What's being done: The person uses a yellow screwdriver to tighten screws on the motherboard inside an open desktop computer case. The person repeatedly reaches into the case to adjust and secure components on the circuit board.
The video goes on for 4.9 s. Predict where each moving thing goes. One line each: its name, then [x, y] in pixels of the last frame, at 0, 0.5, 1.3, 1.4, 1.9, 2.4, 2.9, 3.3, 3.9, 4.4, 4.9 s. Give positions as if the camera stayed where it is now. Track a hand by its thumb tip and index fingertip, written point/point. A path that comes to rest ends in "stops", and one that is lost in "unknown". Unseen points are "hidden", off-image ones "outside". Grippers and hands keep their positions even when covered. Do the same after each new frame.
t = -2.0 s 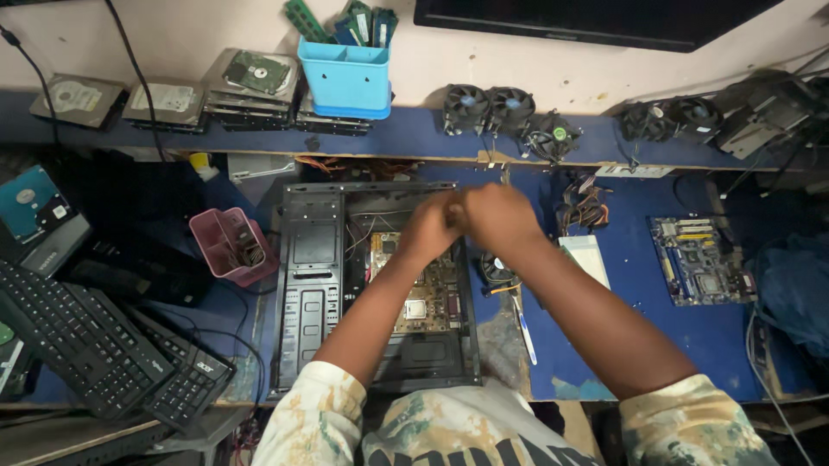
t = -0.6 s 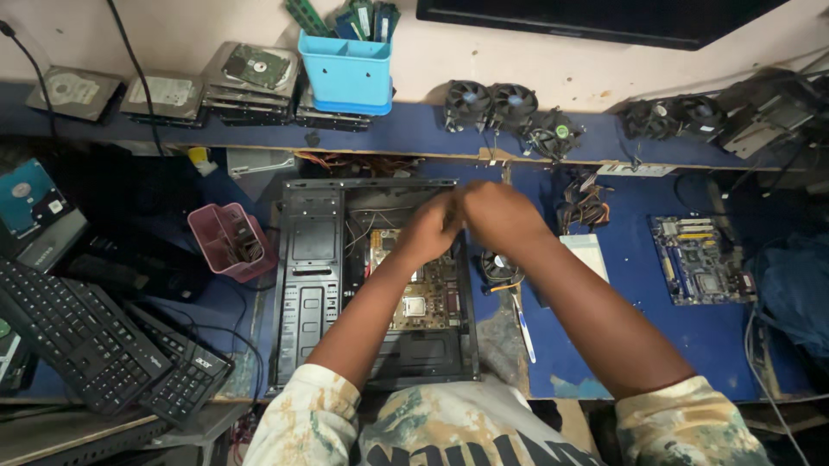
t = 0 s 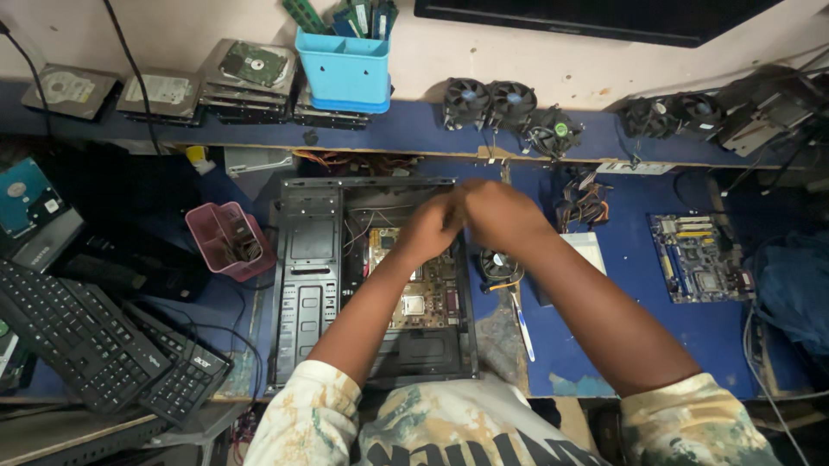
left hand: [464, 216]/[463, 201] [464, 221]/[464, 205] [462, 221]/[460, 205] [460, 225]/[464, 205] [464, 222]/[462, 205] [461, 226]/[463, 213] [462, 228]/[461, 208] [459, 225]/[451, 220] [463, 224]/[458, 210] [466, 228]/[463, 213] [461, 229]/[457, 223]

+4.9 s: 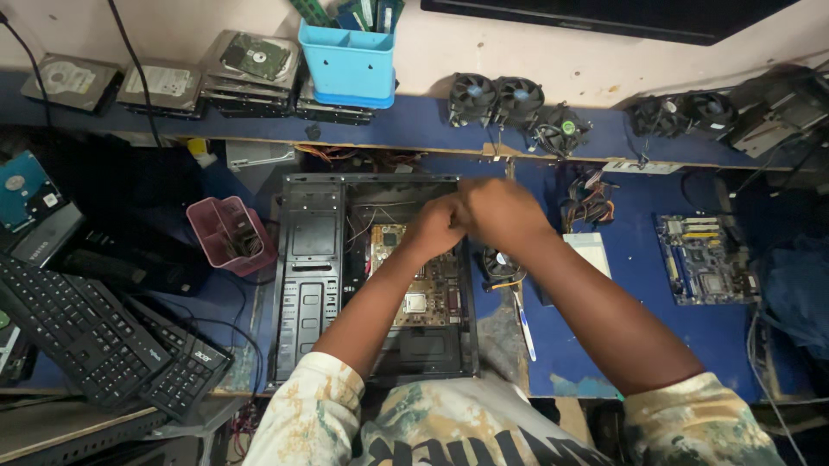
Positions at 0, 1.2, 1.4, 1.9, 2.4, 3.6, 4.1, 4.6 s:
yellow screwdriver: [457, 216] [446, 222] [429, 271] [380, 339] [450, 394] [471, 368] [481, 369] [482, 363]
left hand: [466, 223]/[461, 216] [467, 222]/[468, 212] [450, 263]/[445, 252] [403, 331]/[398, 316] [429, 373]/[415, 334] [414, 295]/[417, 276] stops
right hand: [459, 213]/[468, 201] [473, 225]/[471, 184] [467, 278]/[462, 263] [427, 329]/[423, 319] [427, 388]/[417, 360] [471, 374]/[465, 363] [479, 374]/[477, 356] [482, 374]/[481, 354]

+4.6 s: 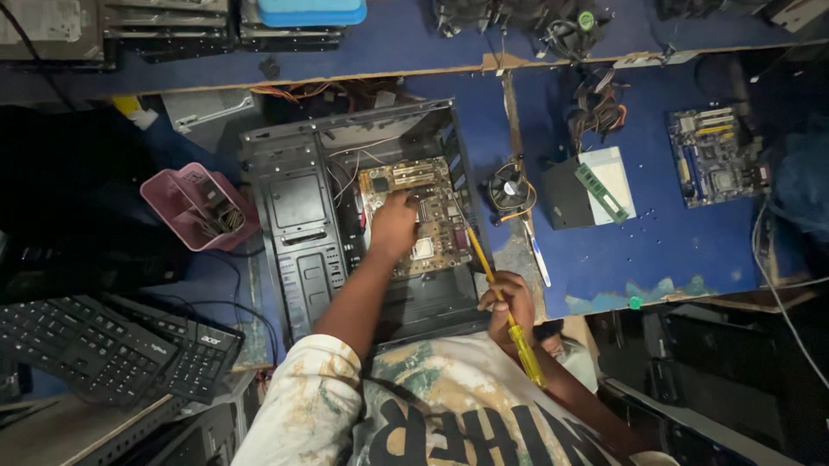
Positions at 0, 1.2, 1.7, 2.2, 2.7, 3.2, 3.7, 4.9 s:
yellow screwdriver: [499, 295] [500, 300] [498, 299] [498, 299] [496, 295] [535, 293] [549, 227] [491, 180]
right hand: [501, 308]/[496, 284] [497, 308]/[495, 289] [497, 307]/[495, 287] [493, 305]/[493, 285] [496, 303]/[494, 282] [546, 310]/[530, 273] [553, 216]/[537, 224] [459, 164]/[477, 183]

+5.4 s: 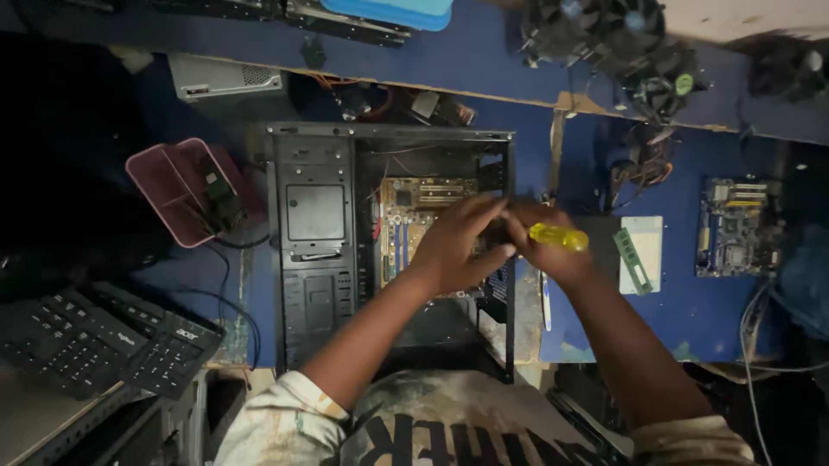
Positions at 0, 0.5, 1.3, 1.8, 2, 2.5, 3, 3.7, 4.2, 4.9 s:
yellow screwdriver: [544, 234] [554, 218] [531, 217] [549, 220] [539, 219] [533, 210] [531, 210] [530, 216] [522, 210] [526, 206]
left hand: [505, 252]/[504, 204] [559, 246]/[546, 216] [544, 229]/[555, 201] [547, 236]/[545, 208] [541, 232]/[554, 197] [535, 216]/[545, 188] [530, 213]/[535, 186] [524, 213]/[531, 185] [518, 211]/[523, 189] [518, 209]/[521, 183]
right hand: [506, 229]/[506, 223] [539, 259]/[545, 232] [564, 232]/[546, 212] [565, 232]/[584, 219] [573, 243]/[556, 208] [565, 242]/[540, 219] [540, 224]/[569, 216] [549, 249]/[545, 219] [534, 241]/[539, 215] [537, 253]/[542, 219]

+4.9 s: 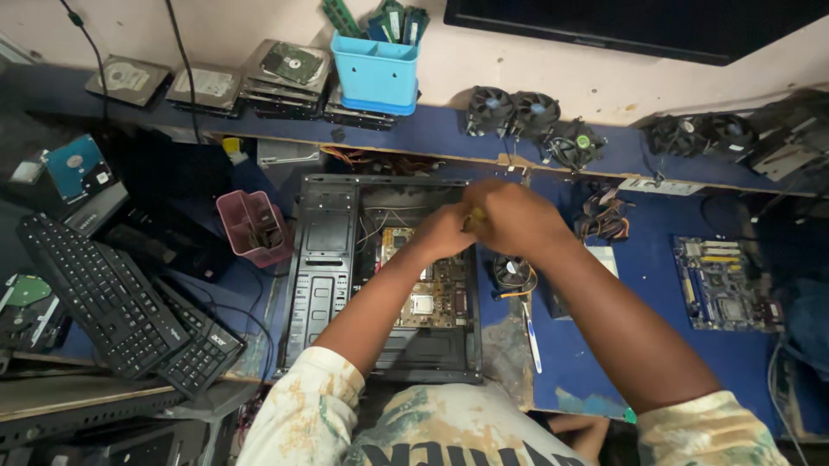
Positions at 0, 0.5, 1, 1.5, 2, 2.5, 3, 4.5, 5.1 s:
right hand: [472, 227]/[473, 207] [472, 227]/[473, 219] [472, 222]/[491, 209] [471, 227]/[465, 214] [472, 228]/[469, 216] [467, 229]/[484, 211] [468, 228]/[462, 206] [470, 241]/[455, 209] [470, 243]/[462, 213]

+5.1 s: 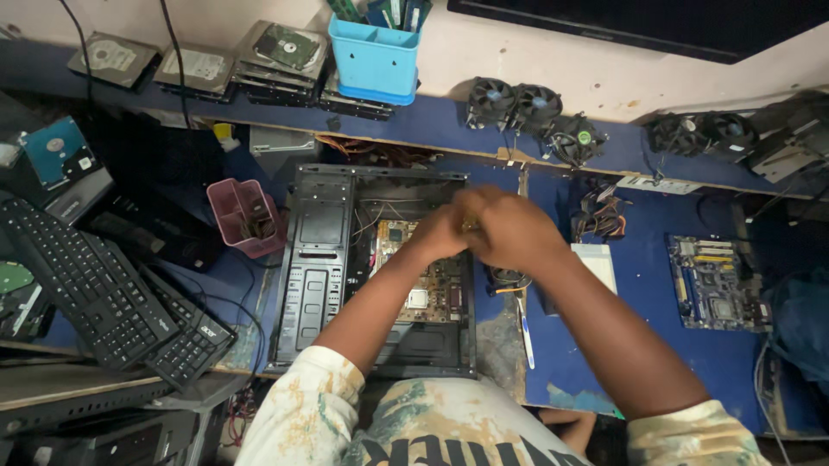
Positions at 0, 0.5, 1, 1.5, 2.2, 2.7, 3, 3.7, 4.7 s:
yellow screwdriver: [468, 225] [475, 224] [499, 238] [589, 297] [605, 314] [589, 294] [583, 278] [544, 266] [476, 237]
left hand: [482, 235]/[477, 216] [484, 239]/[484, 214] [431, 266]/[426, 237] [413, 273]/[422, 251] [409, 272]/[420, 254] [412, 278]/[422, 257] [416, 280]/[427, 257] [421, 283]/[428, 267] [420, 290]/[428, 266]
right hand: [472, 238]/[465, 208] [470, 226]/[477, 215] [521, 234]/[530, 218] [668, 312]/[675, 312] [687, 338]/[690, 338] [678, 325]/[678, 327] [675, 308]/[672, 311] [597, 287]/[606, 280] [489, 250]/[498, 246]

